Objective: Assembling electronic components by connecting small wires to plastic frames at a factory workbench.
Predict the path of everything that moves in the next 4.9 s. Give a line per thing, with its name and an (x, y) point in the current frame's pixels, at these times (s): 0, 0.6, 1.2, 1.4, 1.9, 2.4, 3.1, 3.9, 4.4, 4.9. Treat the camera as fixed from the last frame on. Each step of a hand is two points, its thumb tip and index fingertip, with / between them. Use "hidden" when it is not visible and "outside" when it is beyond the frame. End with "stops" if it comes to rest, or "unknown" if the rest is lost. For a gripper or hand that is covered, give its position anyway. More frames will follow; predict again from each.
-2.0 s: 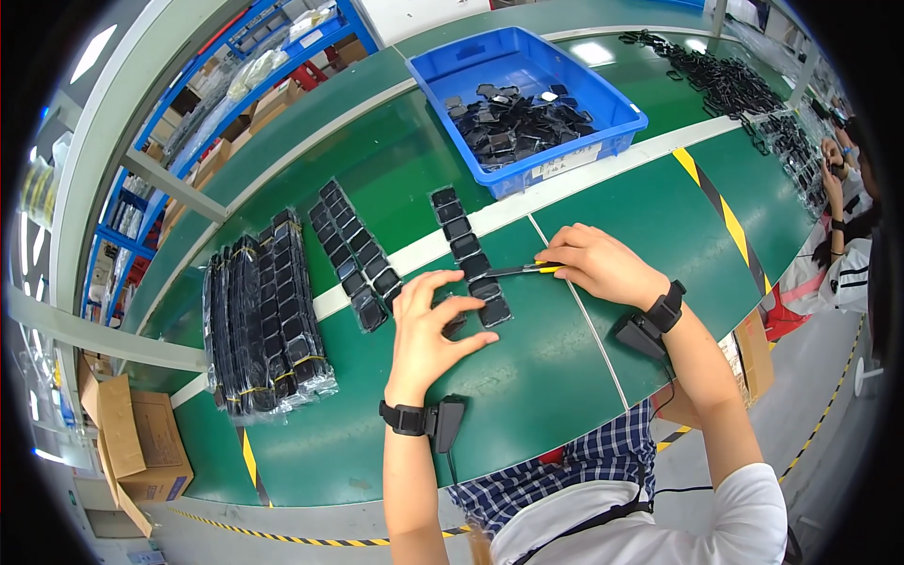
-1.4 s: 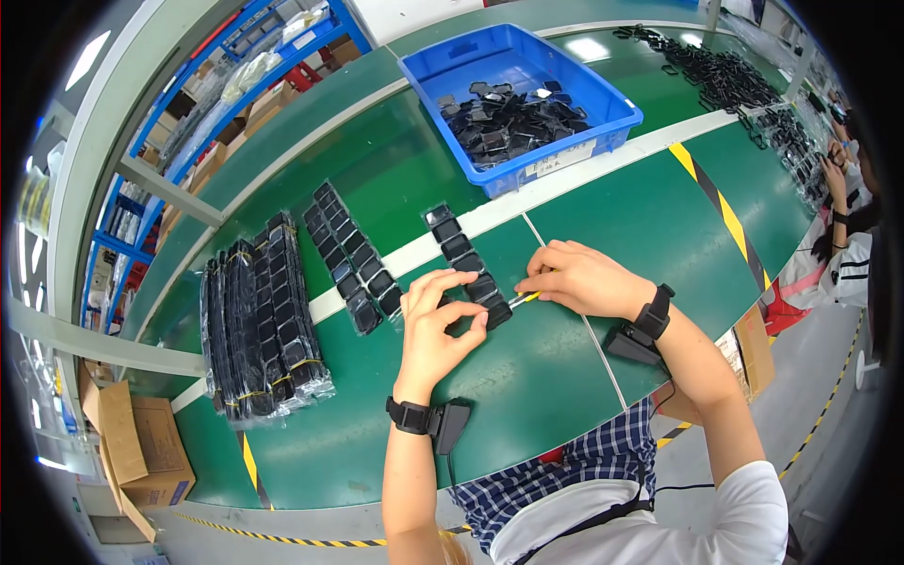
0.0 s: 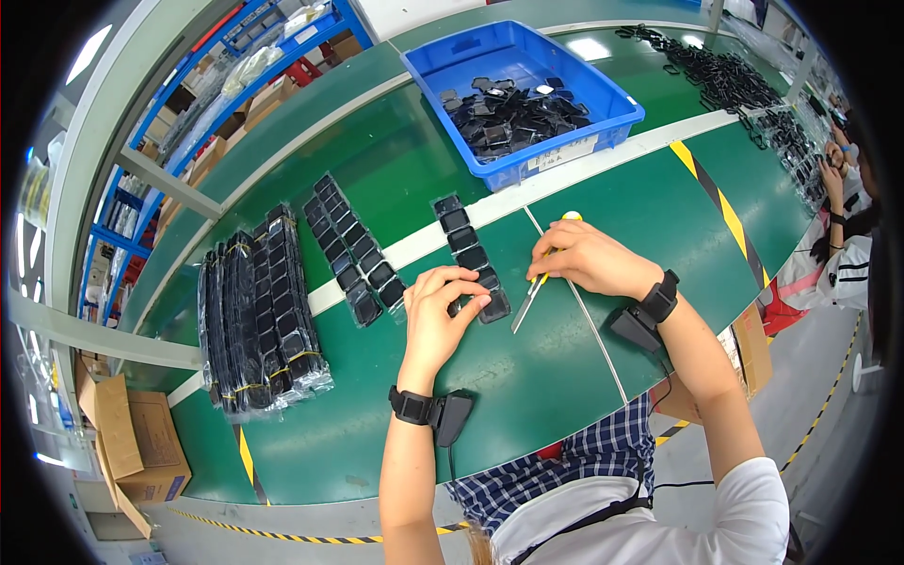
yellow utility knife: (538, 282) (536, 258) (531, 288) (531, 289) (531, 287) (535, 286) (540, 254) (531, 295) stops
short strip of bagged black parts: (470, 257) (469, 258) (476, 261) (476, 263) (475, 263) (476, 263) (473, 267) (475, 280) stops
left hand: (484, 301)/(479, 294) (468, 315)/(462, 300) (487, 310)/(485, 301) (485, 300)/(483, 292) (486, 298)/(481, 292) (483, 300)/(479, 292) (441, 307)/(434, 293) (481, 308)/(478, 301) (480, 307)/(481, 296) (485, 307)/(488, 296)
right hand: (551, 279)/(532, 279) (557, 264)/(538, 250) (547, 291)/(527, 282) (547, 293)/(527, 285) (544, 291)/(525, 285) (544, 285)/(528, 285) (557, 261)/(540, 248) (543, 299)/(526, 291) (541, 301)/(520, 295) (538, 298)/(519, 294)

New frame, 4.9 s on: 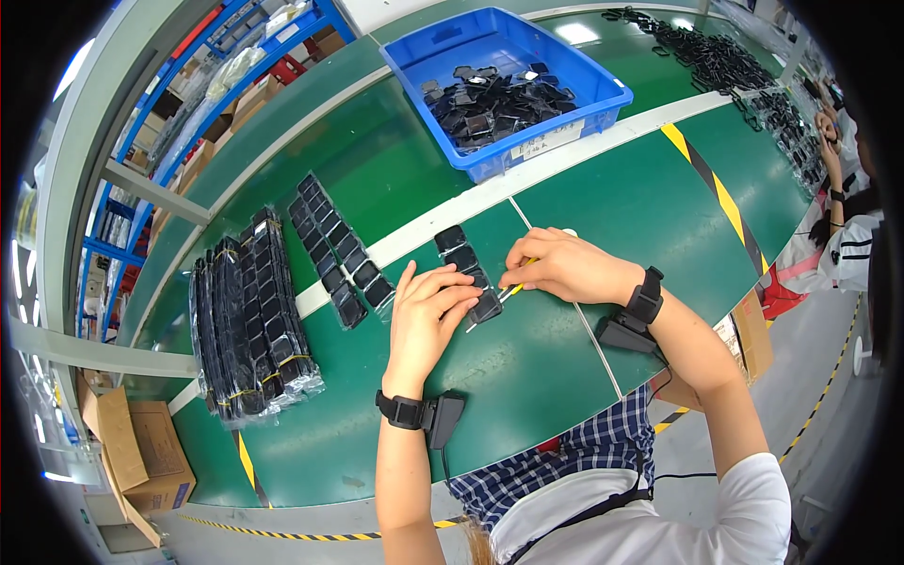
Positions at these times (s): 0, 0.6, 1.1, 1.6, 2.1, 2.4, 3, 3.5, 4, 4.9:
yellow utility knife: (513, 288) (515, 288) (543, 275) (533, 253) (520, 275) (521, 287) (516, 297) (513, 295) (520, 292) (534, 261)
short strip of bagged black parts: (468, 273) (468, 273) (469, 275) (470, 270) (467, 281) (468, 289) (475, 292) (475, 293) (475, 294) (468, 286)
left hand: (473, 303)/(475, 291) (475, 303)/(477, 292) (471, 300)/(468, 294) (428, 303)/(421, 298) (471, 318)/(474, 308) (468, 309)/(463, 301) (474, 311)/(469, 306) (472, 312)/(469, 305) (470, 313)/(469, 305) (423, 306)/(413, 298)
right hand: (526, 291)/(506, 287) (529, 292)/(509, 286) (557, 276)/(536, 272) (550, 260)/(531, 248) (537, 277)/(516, 267) (535, 292)/(515, 284) (529, 299)/(510, 293) (526, 298)/(504, 295) (536, 295)/(514, 292) (552, 262)/(531, 254)

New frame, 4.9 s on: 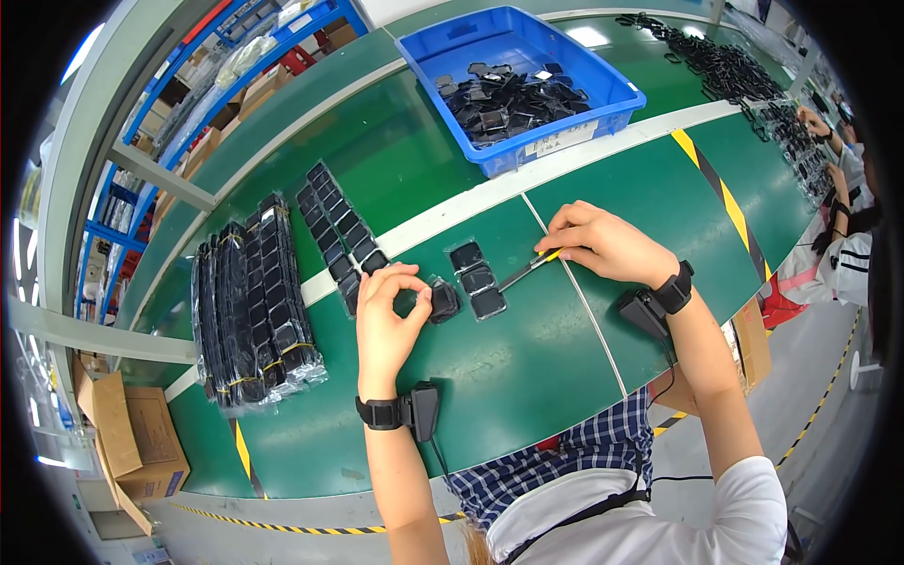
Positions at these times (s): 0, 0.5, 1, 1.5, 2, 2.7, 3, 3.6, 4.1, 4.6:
yellow utility knife: (544, 257) (529, 264) (528, 288) (519, 285) (537, 283) (538, 255) (534, 257) (529, 288) (520, 287) (524, 279)
short strip of bagged black parts: (477, 280) (485, 277) (486, 289) (488, 290) (487, 290) (483, 289) (489, 286) (491, 299) stops
left hand: (431, 298)/(422, 289) (485, 322)/(481, 301) (478, 296)/(472, 289) (481, 295)/(478, 289) (481, 296)/(476, 289) (436, 297)/(426, 288) (481, 318)/(479, 302) (477, 295)/(472, 292) (480, 298)/(473, 292) unknown
right hand: (561, 258)/(541, 250) (551, 266)/(530, 255) (545, 291)/(523, 283) (532, 287)/(512, 281) (549, 284)/(530, 281) (559, 256)/(540, 247) (553, 261)/(534, 248) (545, 292)/(524, 283) (534, 288)/(515, 283) (536, 279)/(517, 277)

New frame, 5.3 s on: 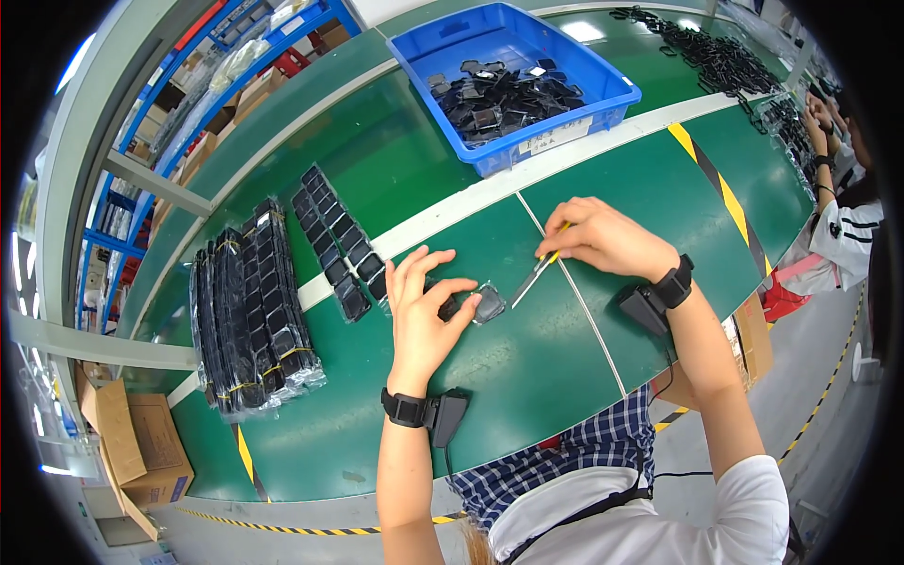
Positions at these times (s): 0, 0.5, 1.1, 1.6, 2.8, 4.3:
yellow utility knife: (547, 260) (550, 229) (551, 227) (551, 225) (527, 239) (522, 264)
long strip of bagged black parts: (347, 232) (347, 232) (347, 232) (347, 232) (347, 232) (427, 233)
stack of black square parts: (444, 302) (478, 305) (470, 310) (444, 306) hidden hidden
left hand: (476, 303)/(468, 288) (501, 318)/(492, 279) (482, 307)/(474, 297) (456, 290)/(444, 296) (417, 71)/(416, 70) (487, 322)/(492, 303)
right hand: (563, 259)/(543, 257) (571, 230)/(553, 218) (572, 229)/(552, 217) (570, 229)/(551, 216) (541, 245)/(526, 233) (545, 270)/(521, 254)

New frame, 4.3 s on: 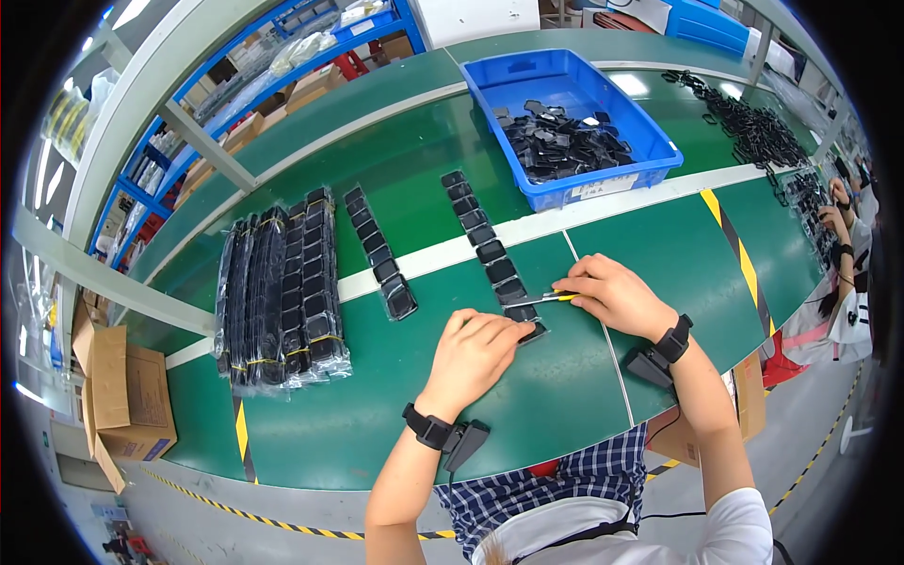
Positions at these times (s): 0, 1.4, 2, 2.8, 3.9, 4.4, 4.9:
yellow utility knife: (557, 297) (549, 324) (542, 321) (553, 305) (542, 310) (545, 307) (562, 308)
left hand: (516, 344)/(525, 327) (510, 324)/(512, 313) (512, 329)/(511, 319) (501, 340)/(498, 319) (508, 310)/(501, 303) stops
right hand: (576, 305)/(557, 287) (565, 329)/(548, 318) (556, 322)/(539, 315) (570, 311)/(556, 297) (555, 317)/(538, 305) (558, 312)/(541, 302) (574, 311)/(559, 305)

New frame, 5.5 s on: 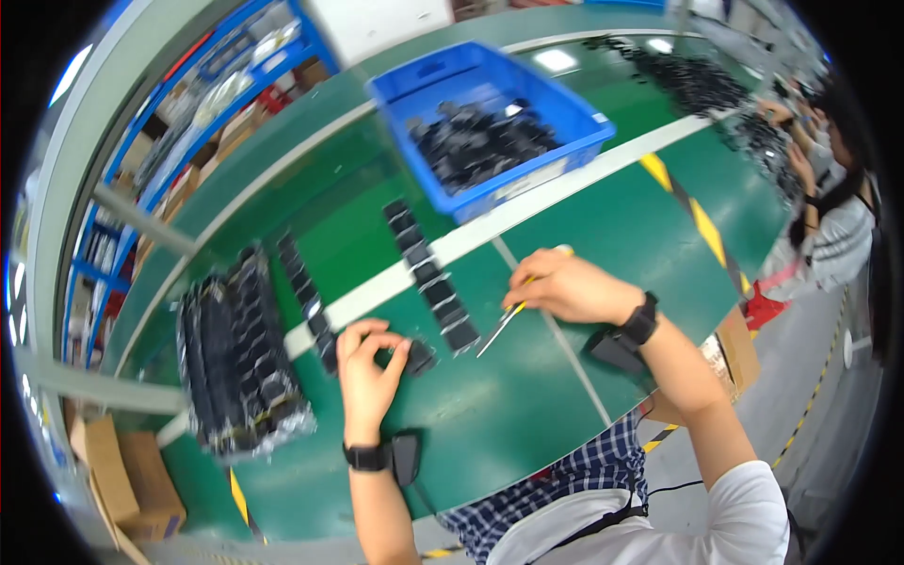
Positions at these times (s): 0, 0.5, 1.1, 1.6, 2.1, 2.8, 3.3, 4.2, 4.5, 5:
yellow utility knife: (514, 309) (474, 298) (466, 313) (467, 332) (489, 330) (465, 314) (489, 284) (483, 302) (481, 311) (492, 319)
long strip of bagged black parts: (428, 274) (412, 284) (419, 288) (416, 297) (419, 291) (403, 279) (406, 271) (411, 256) (416, 276) (428, 299)
bagged black square part: (417, 357) hidden hidden hidden hidden hidden hidden hidden hidden (397, 370)
left hand: (397, 350)/(388, 348) (438, 361)/(431, 337) (438, 361)/(440, 350) (427, 352)/(427, 345) (444, 341)/(437, 335) (421, 346)/(416, 338) (411, 342)/(406, 335) (418, 347)/(415, 338) (419, 344)/(416, 338) (384, 362)/(377, 354)
right hand: (524, 311)/(503, 308) (490, 302)/(477, 294) (481, 317)/(471, 312) (479, 337)/(468, 332) (507, 331)/(482, 327) (455, 330)/(445, 333) (454, 332)/(443, 329) (473, 329)/(463, 327) (487, 323)/(473, 322) (501, 322)/(486, 319)

